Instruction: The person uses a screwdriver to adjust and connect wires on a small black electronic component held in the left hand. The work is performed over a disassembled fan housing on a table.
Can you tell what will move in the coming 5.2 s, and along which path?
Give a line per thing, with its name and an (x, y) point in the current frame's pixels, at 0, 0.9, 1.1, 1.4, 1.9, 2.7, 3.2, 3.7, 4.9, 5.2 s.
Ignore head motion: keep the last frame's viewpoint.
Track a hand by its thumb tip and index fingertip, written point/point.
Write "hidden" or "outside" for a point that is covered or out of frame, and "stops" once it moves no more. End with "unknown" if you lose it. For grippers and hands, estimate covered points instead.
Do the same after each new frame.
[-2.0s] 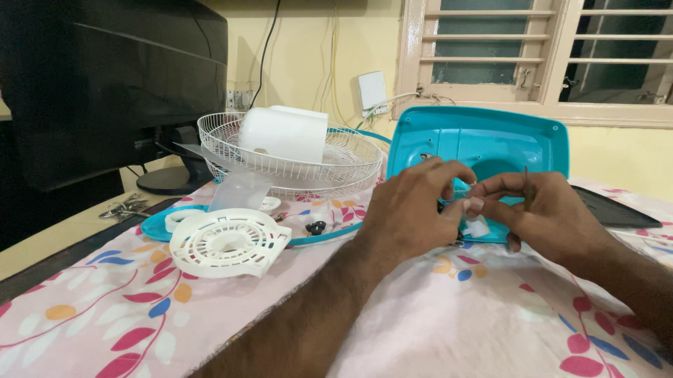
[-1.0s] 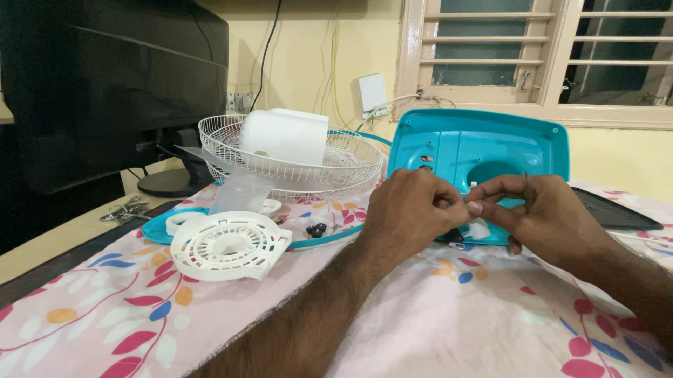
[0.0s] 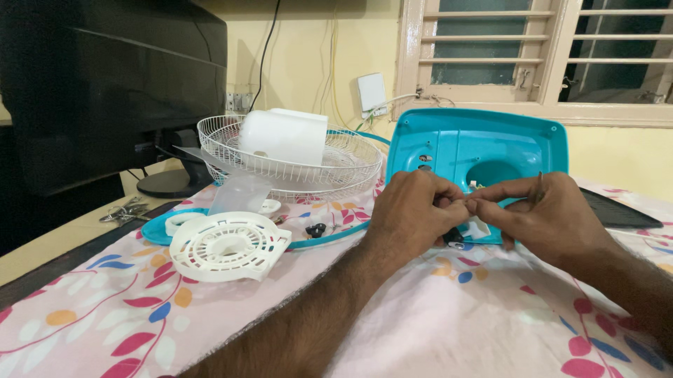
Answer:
thin screwdriver: (539, 186) (544, 183) (543, 184) (544, 183) (538, 184) (547, 180) (542, 181) (534, 181) (523, 186) (525, 187)
left hand: (468, 209)/(461, 209) (470, 209)/(457, 207) (468, 211)/(457, 206) (467, 211)/(457, 207) (472, 207)/(458, 203) (468, 211)/(458, 212) (463, 205)/(450, 207) (460, 202)/(465, 194) (455, 191)/(444, 198) (464, 204)/(462, 202)

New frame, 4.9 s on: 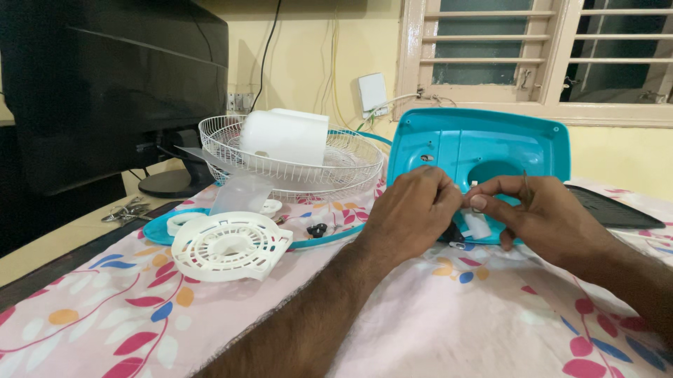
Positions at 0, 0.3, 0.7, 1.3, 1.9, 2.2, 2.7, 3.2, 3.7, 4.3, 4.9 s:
black fan switch block: (452, 233) (452, 233) (452, 233) (452, 233) (452, 233) (452, 233) (452, 233) (441, 219) (448, 201) (444, 197) (441, 205)
thin screwdriver: (525, 186) (526, 186) (528, 186) (544, 184) (539, 185) (545, 185) (542, 186) (545, 181) (533, 185) (520, 189) (526, 186)
left hand: (456, 191)/(445, 197) (465, 204)/(464, 201) (459, 193)/(449, 197) (459, 193)/(454, 212) (462, 200)/(455, 198) (461, 201)/(451, 208) (431, 207)/(417, 227) (443, 204)/(433, 218) (437, 186)/(437, 202) (436, 187)/(438, 199) (446, 196)/(427, 193)
right hand: (467, 202)/(472, 213) (467, 200)/(475, 217) (469, 211)/(472, 209) (476, 210)/(475, 203) (472, 209)/(478, 206) (473, 210)/(477, 206) (471, 209)/(474, 206) (475, 206)/(482, 205) (480, 212)/(487, 212) (479, 208)/(484, 216) (475, 198)/(478, 211)

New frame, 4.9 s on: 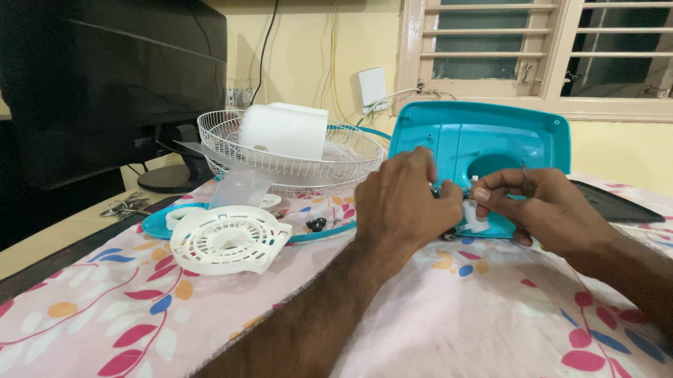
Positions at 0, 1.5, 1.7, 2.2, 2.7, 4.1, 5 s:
black fan switch block: (440, 197) hidden hidden hidden (445, 225) stops
thin screwdriver: (526, 178) (523, 181) (528, 179) (529, 180) (540, 173) stops
left hand: (445, 189)/(426, 187) (465, 206)/(450, 205) (467, 203)/(458, 194) (471, 205)/(457, 199) (466, 198)/(460, 179) (468, 183)/(463, 184) (464, 166)/(452, 191)

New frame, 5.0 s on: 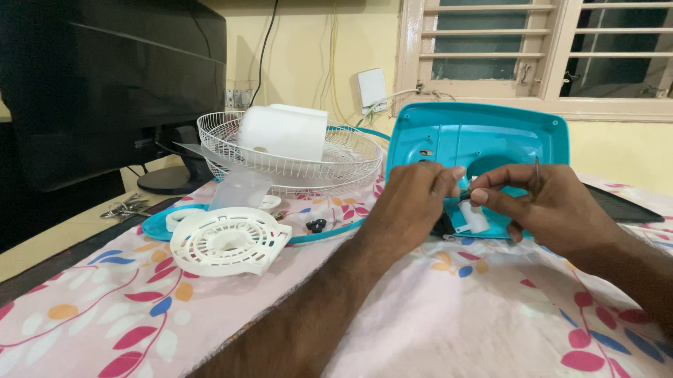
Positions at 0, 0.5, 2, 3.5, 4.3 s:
left hand: (464, 166)/(452, 192) (470, 183)/(463, 186) (460, 191)/(455, 201) (434, 173)/(437, 181) (425, 173)/(418, 184)

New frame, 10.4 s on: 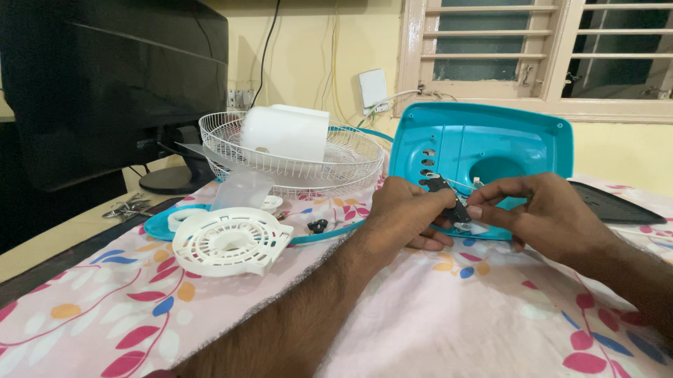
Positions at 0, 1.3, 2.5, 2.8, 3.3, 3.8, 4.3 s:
black fan switch block: (452, 206) (460, 233) stops
left hand: (453, 199)/(445, 216) (464, 206)/(457, 203) (459, 202)/(448, 206) (458, 194)/(446, 205) (457, 204)/(454, 196) (471, 212)/(451, 211) (465, 214)/(449, 210)

